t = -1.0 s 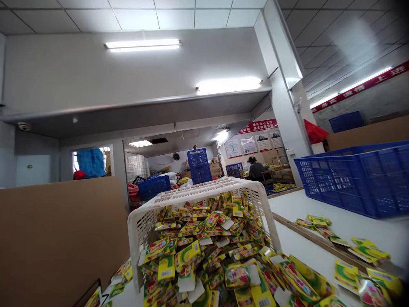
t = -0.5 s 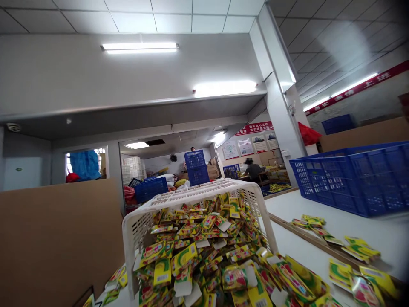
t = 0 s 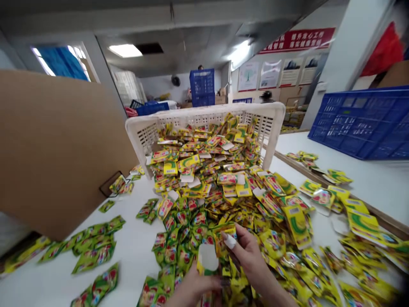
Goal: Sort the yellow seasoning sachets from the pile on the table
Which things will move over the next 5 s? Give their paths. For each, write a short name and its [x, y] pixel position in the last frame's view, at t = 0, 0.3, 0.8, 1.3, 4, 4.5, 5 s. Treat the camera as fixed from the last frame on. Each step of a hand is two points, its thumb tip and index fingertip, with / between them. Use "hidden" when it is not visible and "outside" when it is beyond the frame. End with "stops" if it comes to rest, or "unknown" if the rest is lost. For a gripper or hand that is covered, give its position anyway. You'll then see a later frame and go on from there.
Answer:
small yellow carton: [207, 263] [203, 272] [204, 268] [238, 246] hidden hidden hidden
bunch of yellow sachets: [227, 236] [213, 257] hidden hidden hidden hidden hidden
left hand: [227, 288]/[224, 261] [226, 292]/[227, 264] [210, 298]/[219, 258] [211, 260]/[208, 234] unknown
right hand: [223, 235]/[219, 231] [218, 261]/[207, 256] [220, 270]/[210, 278] [263, 238]/[255, 237] unknown

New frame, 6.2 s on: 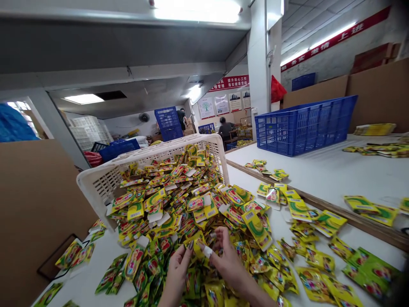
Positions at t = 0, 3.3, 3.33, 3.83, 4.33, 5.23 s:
bunch of yellow sachets: [196, 246] [202, 250] [202, 252] [197, 286] [190, 295] hidden
small yellow carton: [196, 204] [180, 287] [180, 290] outside outside [218, 245]
left hand: [195, 247]/[198, 244] [191, 299]/[198, 291] [191, 299]/[198, 291] outside/[209, 303] outside [189, 301]/[197, 272]
right hand: [205, 247]/[211, 237] [201, 252]/[206, 253] [200, 255]/[206, 255] [201, 294]/[191, 298] [195, 294]/[194, 292] [230, 244]/[229, 242]

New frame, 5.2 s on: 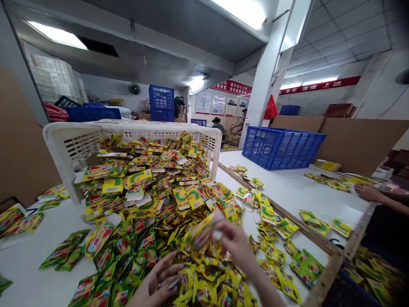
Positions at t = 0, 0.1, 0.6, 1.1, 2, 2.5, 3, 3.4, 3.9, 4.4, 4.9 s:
small yellow carton: [203, 232] [249, 192] hidden hidden hidden hidden hidden hidden hidden hidden hidden
bunch of yellow sachets: hidden hidden hidden [250, 246] [169, 248] [204, 218] [173, 256] [176, 244] hidden hidden hidden
small yellow carton: hidden hidden hidden hidden hidden hidden hidden [167, 274] [162, 284] [162, 279] [166, 265]
left hand: [167, 280]/[174, 255] [170, 269]/[172, 261] [166, 278]/[167, 252] [156, 255]/[157, 246] unknown
right hand: [215, 232]/[212, 230] [250, 203]/[249, 192] [229, 257]/[221, 250] [244, 250]/[246, 249] [168, 248]/[165, 243] [205, 211]/[203, 215] [172, 259]/[175, 248] [178, 248]/[177, 242] [177, 259]/[180, 259] [176, 260]/[176, 265] [183, 250]/[184, 250]

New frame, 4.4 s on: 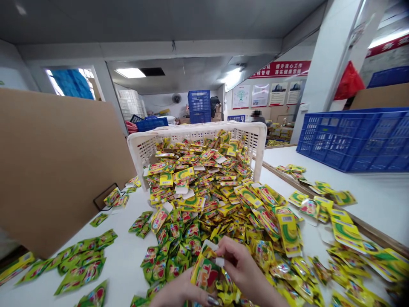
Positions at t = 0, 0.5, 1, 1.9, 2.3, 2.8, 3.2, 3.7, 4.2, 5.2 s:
small yellow carton: [206, 269] [210, 258] [356, 202] stops
bunch of yellow and green sachets: hidden hidden hidden [212, 245] [209, 247] [211, 249] [231, 234] [241, 227] [226, 257] hidden
small yellow carton: hidden hidden hidden hidden hidden hidden hidden [199, 212] [214, 262] [305, 196]
left hand: outside/[218, 287] [213, 285]/[217, 253] [206, 246]/[212, 231] unknown
right hand: [220, 257]/[221, 262] [227, 249]/[228, 249] [223, 246]/[216, 231] [224, 247]/[220, 238] [220, 247]/[216, 239] [210, 255]/[212, 250] [226, 235]/[225, 235] [239, 226]/[238, 224] [230, 265]/[219, 258] [277, 216]/[280, 197]

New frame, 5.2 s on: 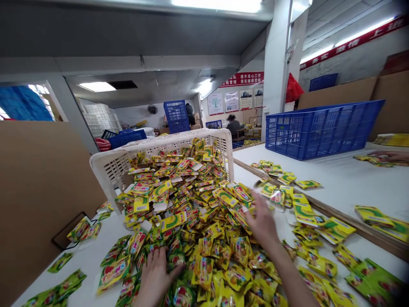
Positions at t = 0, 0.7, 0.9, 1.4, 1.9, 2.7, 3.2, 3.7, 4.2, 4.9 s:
bunch of yellow sachets: hidden [189, 268] [188, 271] [192, 253] [211, 236] [217, 230] [200, 252] hidden hidden hidden
small yellow carton: [173, 222] [173, 222] [173, 222] [173, 222] [171, 222] [188, 253] [196, 264] [198, 266] [289, 179] [327, 171]
left hand: [180, 258]/[170, 246] [185, 250]/[185, 255] [184, 248]/[188, 255] [186, 249]/[191, 246] [184, 227]/[186, 213] [198, 259]/[199, 252] [211, 293]/[212, 272] [210, 299]/[215, 261] [173, 239]/[175, 235] [183, 249]/[190, 242]
right hand: [245, 211]/[246, 193] [198, 268]/[202, 272] [196, 268]/[201, 270] [201, 255]/[206, 255] [206, 233]/[207, 238] [213, 230]/[214, 229] [209, 260]/[201, 255] [204, 269]/[200, 270] [241, 221]/[245, 220] [208, 249]/[206, 252]

